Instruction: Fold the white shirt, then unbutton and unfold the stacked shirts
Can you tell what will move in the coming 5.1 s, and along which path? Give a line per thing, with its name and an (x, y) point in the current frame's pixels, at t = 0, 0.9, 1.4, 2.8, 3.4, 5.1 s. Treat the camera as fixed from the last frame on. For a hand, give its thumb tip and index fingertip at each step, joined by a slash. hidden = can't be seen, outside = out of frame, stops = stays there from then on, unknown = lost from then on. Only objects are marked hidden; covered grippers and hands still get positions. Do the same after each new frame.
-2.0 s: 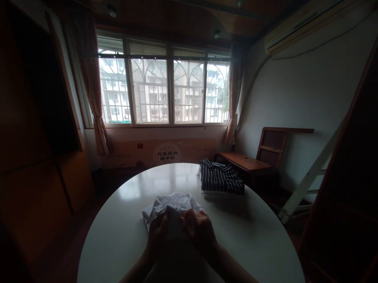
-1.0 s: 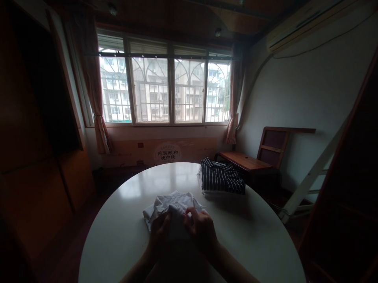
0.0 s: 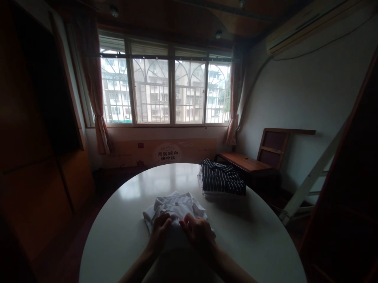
white shirt: (176, 219) (175, 220) (176, 220) (174, 220) (172, 219) (188, 250)
right hand: (182, 222)/(186, 228) (181, 222)/(187, 224) (181, 222)/(185, 222) (185, 221)/(184, 225) (182, 224)/(182, 222) (199, 144)/(201, 167)

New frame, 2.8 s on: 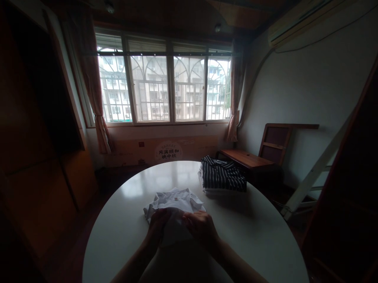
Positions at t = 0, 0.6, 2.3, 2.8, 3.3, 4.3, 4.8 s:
white shirt: (175, 217) (173, 217) (186, 248) (186, 232) (183, 238) (176, 236) (176, 228)
right hand: (185, 217)/(184, 222) (183, 221)/(183, 219) (196, 140)/(199, 163) (196, 182)/(206, 195) (195, 204)/(202, 206) (177, 232)/(176, 234) (174, 230)/(177, 230)

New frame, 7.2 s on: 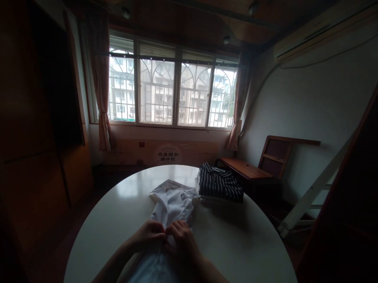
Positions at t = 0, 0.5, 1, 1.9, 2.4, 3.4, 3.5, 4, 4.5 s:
left hand: (167, 237)/(163, 240) (165, 237)/(162, 242) (166, 237)/(158, 243) (165, 242)/(162, 246) (165, 242)/(164, 244) (162, 247)/(164, 237) stops
right hand: (167, 243)/(167, 238) (168, 241)/(167, 238) (168, 239)/(166, 241) (169, 241)/(165, 241) (170, 242)/(167, 245) (162, 248)/(163, 244) (162, 247)/(163, 246) (165, 243)/(165, 248) (166, 242)/(166, 248)

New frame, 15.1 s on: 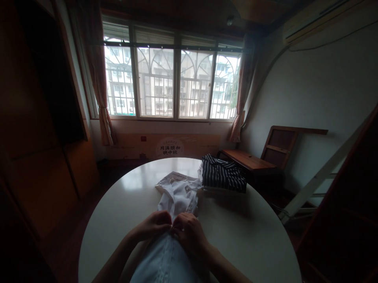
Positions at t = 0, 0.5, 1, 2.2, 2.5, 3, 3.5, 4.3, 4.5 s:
right hand: (174, 230)/(175, 228) (174, 229)/(174, 229) (174, 230)/(175, 231) (171, 237)/(170, 237) (172, 237)/(173, 238) (171, 235)/(173, 237) (171, 237)/(173, 238) (173, 236)/(175, 239) (174, 235)/(174, 238)

